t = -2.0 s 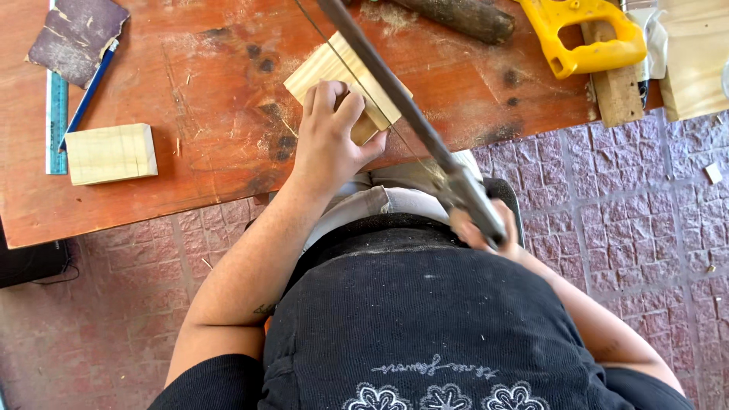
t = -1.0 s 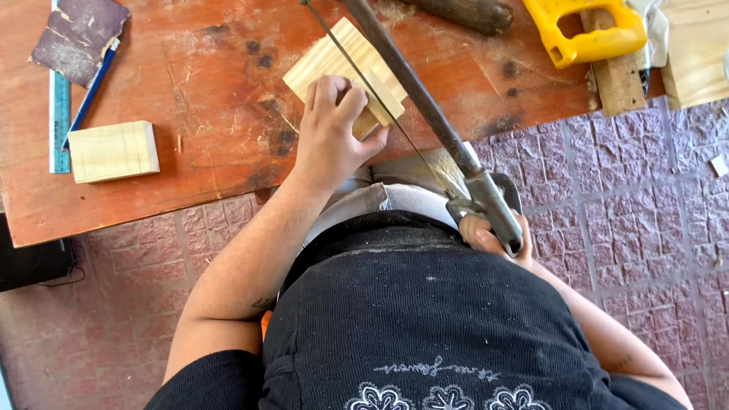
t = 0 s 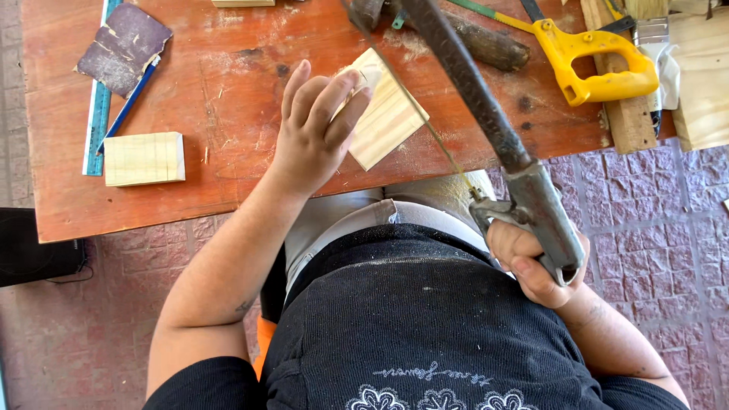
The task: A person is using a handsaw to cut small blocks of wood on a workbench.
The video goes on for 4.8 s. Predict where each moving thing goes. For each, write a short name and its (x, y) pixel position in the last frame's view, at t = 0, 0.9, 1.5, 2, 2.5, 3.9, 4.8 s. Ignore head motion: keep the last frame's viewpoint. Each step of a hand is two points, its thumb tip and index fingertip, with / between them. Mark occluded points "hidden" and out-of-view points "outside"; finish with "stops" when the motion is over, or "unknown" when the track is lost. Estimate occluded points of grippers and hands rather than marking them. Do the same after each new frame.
grey metal hacksaw: (484, 112) (469, 96) (435, 107) (430, 111) (424, 111) (417, 101) (398, 80)
small wood block: (359, 82) (376, 130) (387, 128) (386, 130) (389, 126) stops
left hand: (344, 96)/(362, 91) (367, 153)/(375, 121) (397, 155)/(377, 123) (396, 153)/(379, 122) (398, 149)/(381, 125) (397, 150)/(380, 132) (398, 147)/(380, 133)
right hand: (518, 259)/(519, 265) (497, 241)/(504, 254) (471, 238)/(479, 254) (467, 238)/(475, 251) (463, 232)/(471, 246) (455, 213)/(463, 245) (456, 205)/(460, 221)

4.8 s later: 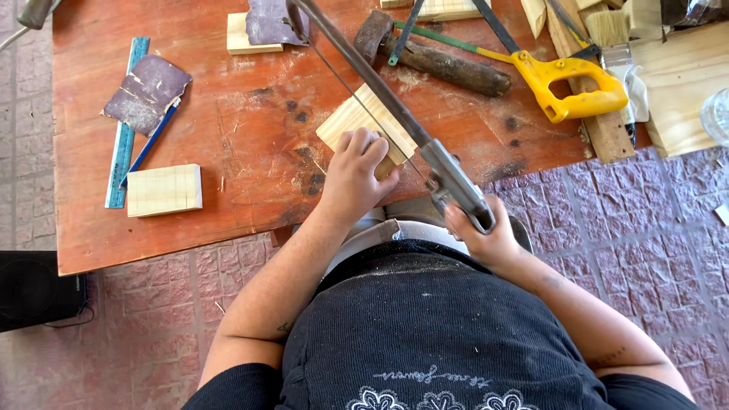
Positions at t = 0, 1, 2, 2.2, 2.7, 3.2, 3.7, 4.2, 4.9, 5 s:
grey metal hacksaw: (396, 108) (408, 122) (404, 122) (413, 135) (388, 118) (436, 122) (462, 119) (502, 128) (522, 133) (512, 128)
small wood block: (391, 148) (390, 150) (394, 150) (403, 160) (372, 143) (416, 157) (433, 160) (458, 164) (475, 154) (470, 156)
square wooden board: (364, 121) (364, 121) (364, 121) (364, 121) (374, 126) (422, 141) (420, 133) (451, 140) (462, 135) (462, 135)
left hand: (399, 169)/(382, 156) (396, 169)/(381, 157) (401, 169)/(384, 154) (410, 179)/(391, 163) (385, 176)/(362, 130) (430, 192)/(407, 139) (438, 193)/(426, 131) (452, 201)/(459, 143) (469, 187)/(468, 137) (466, 188)/(464, 140)
right hand: (457, 217)/(462, 232) (456, 218)/(463, 235) (452, 211)/(462, 223) (451, 227)/(471, 250) (423, 223)/(433, 242) (463, 248)/(470, 263) (479, 247)/(484, 262) (506, 259)/(508, 273) (513, 259)/(514, 271) (511, 256)/(512, 268)

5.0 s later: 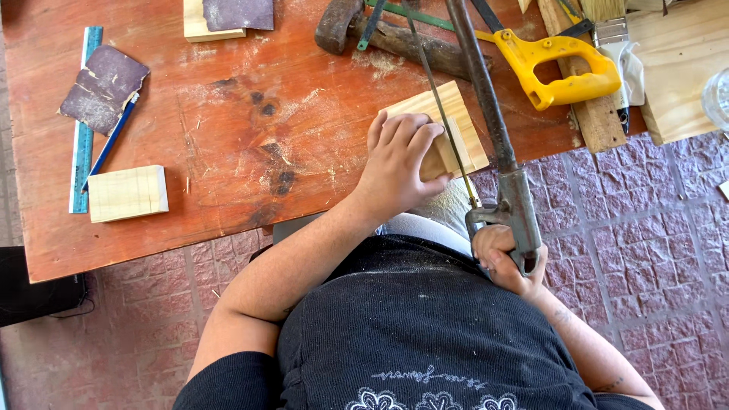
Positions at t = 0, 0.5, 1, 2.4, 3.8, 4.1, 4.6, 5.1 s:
grey metal hacksaw: (492, 116) (492, 135) (464, 115) (492, 156) (476, 137) (494, 173) (486, 167) (492, 161)
left hand: (445, 180)/(441, 130) (452, 178)/(441, 139) (449, 176)/(439, 141) (446, 174)/(432, 134) (445, 169)/(429, 138) (450, 171)/(434, 137) (455, 174)/(439, 144) (455, 173)/(440, 147)
right hand: (489, 254)/(491, 266) (496, 259)/(498, 275) (479, 243)/(487, 258) (507, 287)/(511, 296) (498, 249)/(501, 266) (514, 279)/(522, 301) (512, 281)/(512, 278) (508, 271)/(508, 282)

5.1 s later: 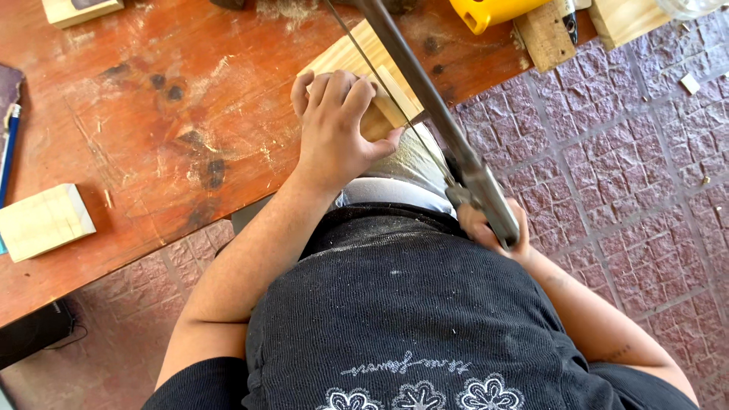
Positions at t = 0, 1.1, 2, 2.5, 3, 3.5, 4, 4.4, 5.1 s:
grey metal hacksaw: (433, 105) (409, 90) (382, 80) (409, 63) (359, 82) (149, 108) (78, 130) (67, 134) (73, 111)
small wood block: (388, 102) (376, 106) (392, 111) (393, 108) (369, 107) stops
left hand: (397, 126)/(371, 101) (391, 131)/(358, 77) (384, 125)/(397, 90) (381, 126)/(396, 97) (312, 117)/(321, 60) (117, 130)/(93, 98) (58, 144)/(18, 130) (74, 141)/(34, 120) (341, 127)/(327, 94)
right hand: (468, 221)/(471, 231) (452, 209)/(463, 227) (458, 205)/(474, 219) (479, 201)/(490, 216) (445, 201)/(459, 197) (262, 184)/(261, 182) (187, 181)/(183, 176) (169, 210)/(162, 183) (384, 113)/(392, 104)

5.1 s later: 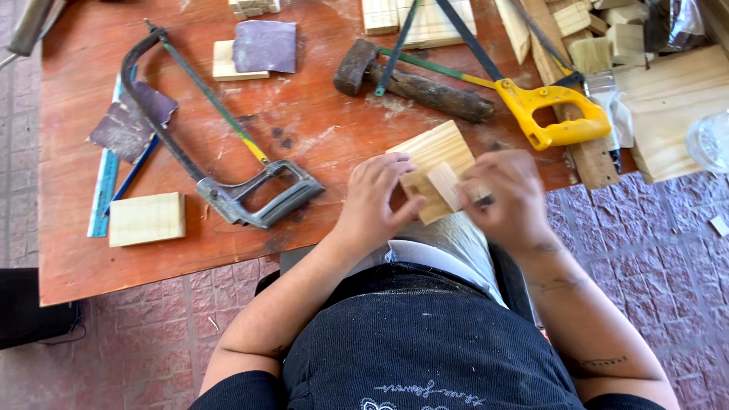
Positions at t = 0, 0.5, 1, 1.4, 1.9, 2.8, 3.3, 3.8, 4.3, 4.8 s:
yellow-handled hacksaw: (518, 99) (520, 98) (514, 107) (561, 127) (540, 182) (498, 200) (498, 198) (516, 223) (509, 225) (501, 213)
small wood block: (442, 187) (449, 180) (444, 177) (440, 166) (437, 173) (446, 189) stops
left hand: (418, 198)/(412, 171) (457, 205)/(449, 165) (454, 206)/(440, 172) (430, 182)/(451, 160) (445, 208)/(428, 165) (449, 212)/(437, 184) (454, 212)/(442, 189) (455, 211)/(442, 191) stops
right hand: (453, 194)/(460, 189) (544, 155)/(553, 123) (520, 174)/(536, 164) (560, 198)/(570, 210) (548, 260)/(549, 265) (525, 296)/(523, 290) (521, 290)/(518, 290) (518, 295)/(520, 307) (518, 292)/(520, 304) (520, 281)/(523, 298)

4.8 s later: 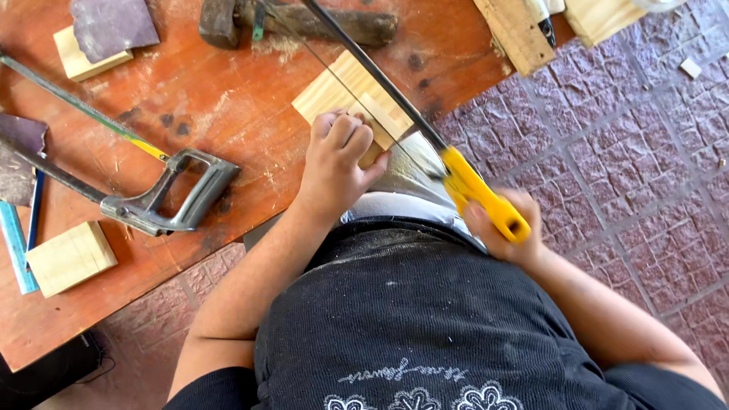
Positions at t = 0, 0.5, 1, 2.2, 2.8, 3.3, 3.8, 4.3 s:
yellow-handled hacksaw: (431, 137) (412, 121) (409, 107) (405, 120) (408, 119) (410, 108) (435, 144) (418, 135)
small wood block: (376, 125) (379, 126) (379, 122) (380, 121) (378, 118) (373, 124) (372, 133) (353, 136)
left hand: (389, 150)/(368, 136) (391, 153)/(371, 142) (390, 150)/(370, 135) (389, 147)/(371, 132) (388, 144)/(368, 130) (392, 150)/(351, 111) (388, 154)/(352, 130) (371, 159)/(325, 128)
right hand: (469, 202)/(476, 217) (460, 195)/(470, 201) (450, 185)/(453, 200) (453, 194)/(461, 205) (448, 183)/(454, 197) (449, 188)/(453, 201) (501, 230)/(512, 239) (492, 223)/(505, 224)

